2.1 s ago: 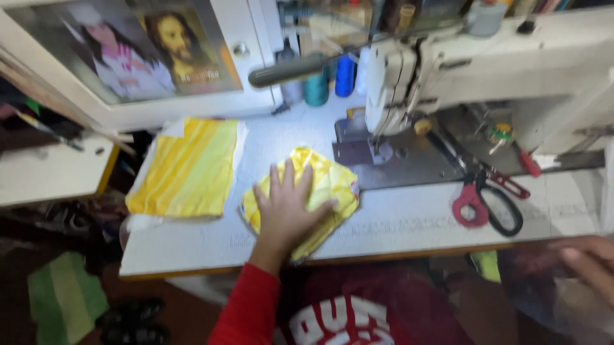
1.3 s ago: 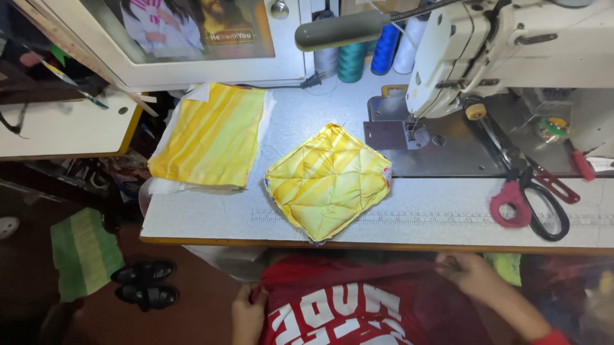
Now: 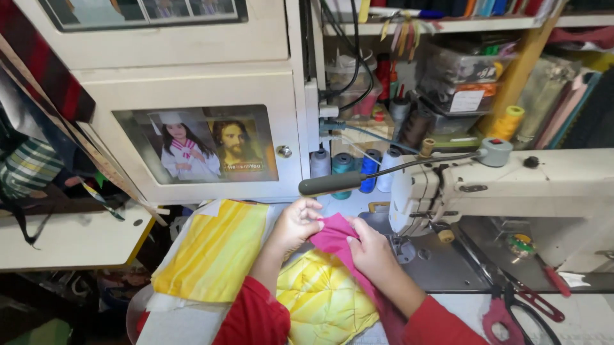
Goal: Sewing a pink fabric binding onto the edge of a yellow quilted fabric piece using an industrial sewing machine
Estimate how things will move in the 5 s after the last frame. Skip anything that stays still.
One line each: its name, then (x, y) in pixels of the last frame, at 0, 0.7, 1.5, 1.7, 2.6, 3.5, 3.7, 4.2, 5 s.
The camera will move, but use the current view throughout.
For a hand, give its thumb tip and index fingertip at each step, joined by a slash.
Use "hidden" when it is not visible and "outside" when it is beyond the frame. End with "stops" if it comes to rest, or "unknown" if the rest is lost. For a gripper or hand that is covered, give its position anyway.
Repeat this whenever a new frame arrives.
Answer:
yellow quilted fabric square: (324, 299) (324, 299) (324, 299) (324, 299) (324, 299) (324, 299) (324, 299) (342, 296) (349, 303)
pink fabric binding strip: (360, 264) (367, 290) (350, 261) (352, 264) (396, 309) (389, 310) (380, 297) (397, 300) (408, 330)
left hand: (323, 225)/(321, 207) (315, 236)/(322, 211) (318, 215)/(314, 212) (311, 208)/(307, 206) (348, 241)/(343, 232) (351, 241)/(346, 234) (335, 232)/(336, 226) (345, 250)/(348, 249) (361, 259)/(362, 235)
right hand: (347, 239)/(342, 218) (342, 244)/(341, 237) (372, 324)/(375, 306) (385, 336)/(388, 327) outside (369, 257)/(371, 240) (366, 249)/(365, 249) (392, 255)/(391, 254) (372, 267)/(368, 264)

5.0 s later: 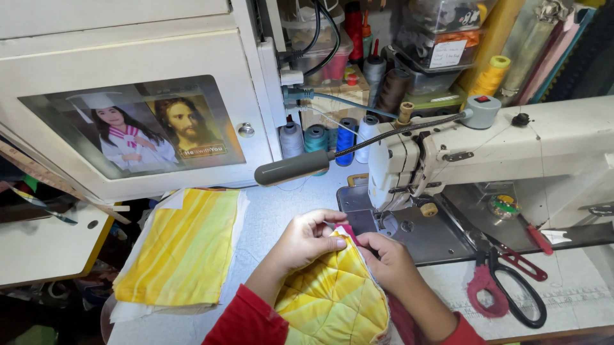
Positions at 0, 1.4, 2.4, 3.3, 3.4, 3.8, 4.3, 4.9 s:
yellow quilted fabric square: (334, 299) (320, 294) (321, 291) (325, 288) (325, 289) (325, 297) (330, 312) (380, 281)
pink fabric binding strip: (399, 311) (383, 328) (361, 278) (372, 280) (374, 284) (376, 287) (379, 289) (413, 333)
left hand: (345, 243)/(345, 216) (329, 228)/(322, 226) (317, 231)/(309, 226) (329, 226)/(321, 224) (330, 226)/(321, 225) (330, 227)/(322, 228) (324, 223)/(321, 227) (366, 225)/(366, 225)
right hand: (358, 248)/(354, 245) (376, 291)/(369, 264) (371, 315)/(375, 296) (372, 302)/(387, 291) (366, 318)/(360, 298) (383, 310)/(376, 310) (389, 305)/(377, 300) (421, 318)/(404, 286)

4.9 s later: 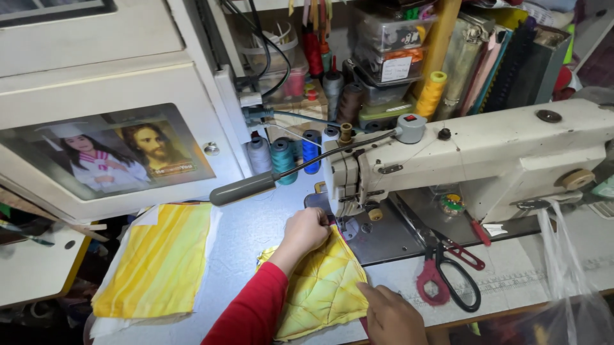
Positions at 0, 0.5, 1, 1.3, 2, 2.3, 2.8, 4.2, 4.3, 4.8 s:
yellow quilted fabric square: (319, 282) (326, 287) (323, 284) (320, 282) (311, 283) (309, 283) (309, 283) (306, 273) stops
pink fabric binding strip: (366, 324) (367, 326) (369, 329) (357, 332) (356, 334) (336, 232) (354, 334) (356, 324) stops
left hand: (325, 230)/(326, 230) (336, 234)/(335, 235) (341, 231)/(330, 218) (332, 234)/(331, 227) (365, 256)/(348, 233) (369, 261)/(349, 234) (370, 263)/(350, 233) (365, 246)/(350, 221) stops
right hand: (374, 310)/(359, 282) (377, 322)/(363, 287) (374, 309)/(363, 288) (368, 320)/(358, 288) (367, 323)/(355, 293) (365, 328)/(356, 305) (365, 324)/(356, 304) (365, 306)/(356, 286) stops

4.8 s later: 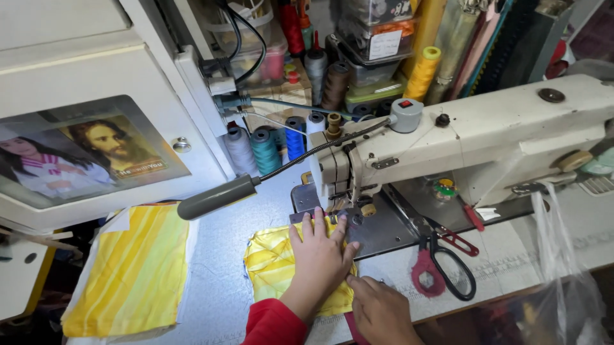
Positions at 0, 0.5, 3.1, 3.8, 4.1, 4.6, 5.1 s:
yellow quilted fabric square: (297, 270) (297, 272) (305, 267) (302, 273) (302, 272) (301, 269) (296, 250)
pink fabric binding strip: (353, 328) (358, 343) (362, 323) (363, 338) (362, 336) (360, 332) (356, 316)
left hand: (360, 241)/(344, 214) (331, 247)/(334, 246) (367, 293)/(344, 241) (364, 294)/(344, 245) (355, 289)/(344, 251) (353, 286)/(344, 250) (347, 263)/(333, 235)
right hand: (359, 299)/(348, 279) (361, 298)/(349, 276) (558, 188)/(570, 152) (379, 338)/(363, 314) (376, 331)/(363, 315) (372, 324)/(362, 312) (368, 308)/(352, 286)

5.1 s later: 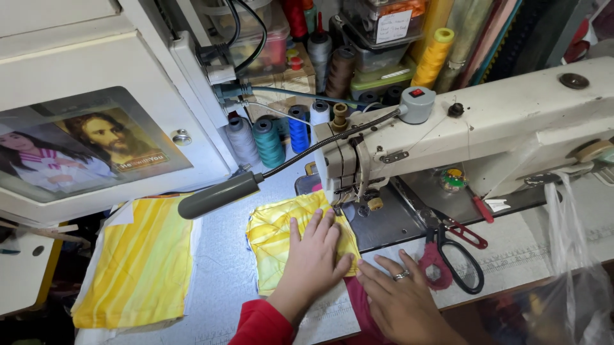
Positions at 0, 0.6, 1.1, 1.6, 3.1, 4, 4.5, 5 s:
yellow quilted fabric square: (300, 241) (299, 236) (294, 222) (293, 221) (285, 209) (287, 207) (287, 201) (287, 197)
pink fabric binding strip: (361, 307) (357, 303) (356, 298) (357, 297) (366, 297) (365, 294) (368, 289) (351, 265)
left hand: (353, 255)/(338, 226) (345, 255)/(345, 237) (340, 242)/(340, 223) (341, 244)/(341, 233) (334, 239)/(334, 234) (336, 243)/(333, 241) (335, 236)/(330, 234) (336, 235)/(335, 228)
right hand: (373, 299)/(357, 277) (367, 296)/(355, 274) (359, 281)/(350, 259) (355, 279)/(349, 257) (345, 263)/(341, 240) (349, 258)/(340, 240) (350, 253)/(344, 232) (360, 281)/(354, 262)

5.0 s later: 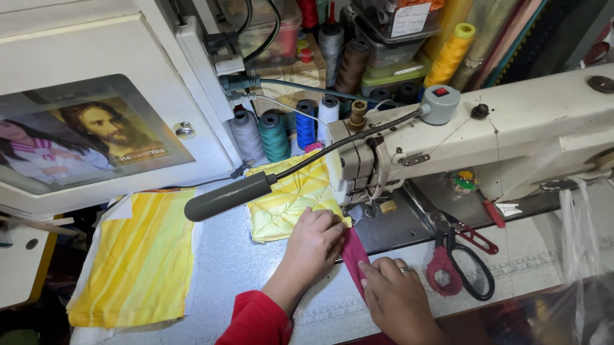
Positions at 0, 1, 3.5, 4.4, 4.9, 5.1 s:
yellow quilted fabric square: (295, 196) (290, 199) (282, 198) (280, 197) (278, 199) (277, 202)
left hand: (344, 237)/(344, 230) (342, 229)/(344, 225) (337, 233)/(338, 222) (336, 230)/(337, 219) (333, 230)/(334, 220) (318, 232)/(318, 219)

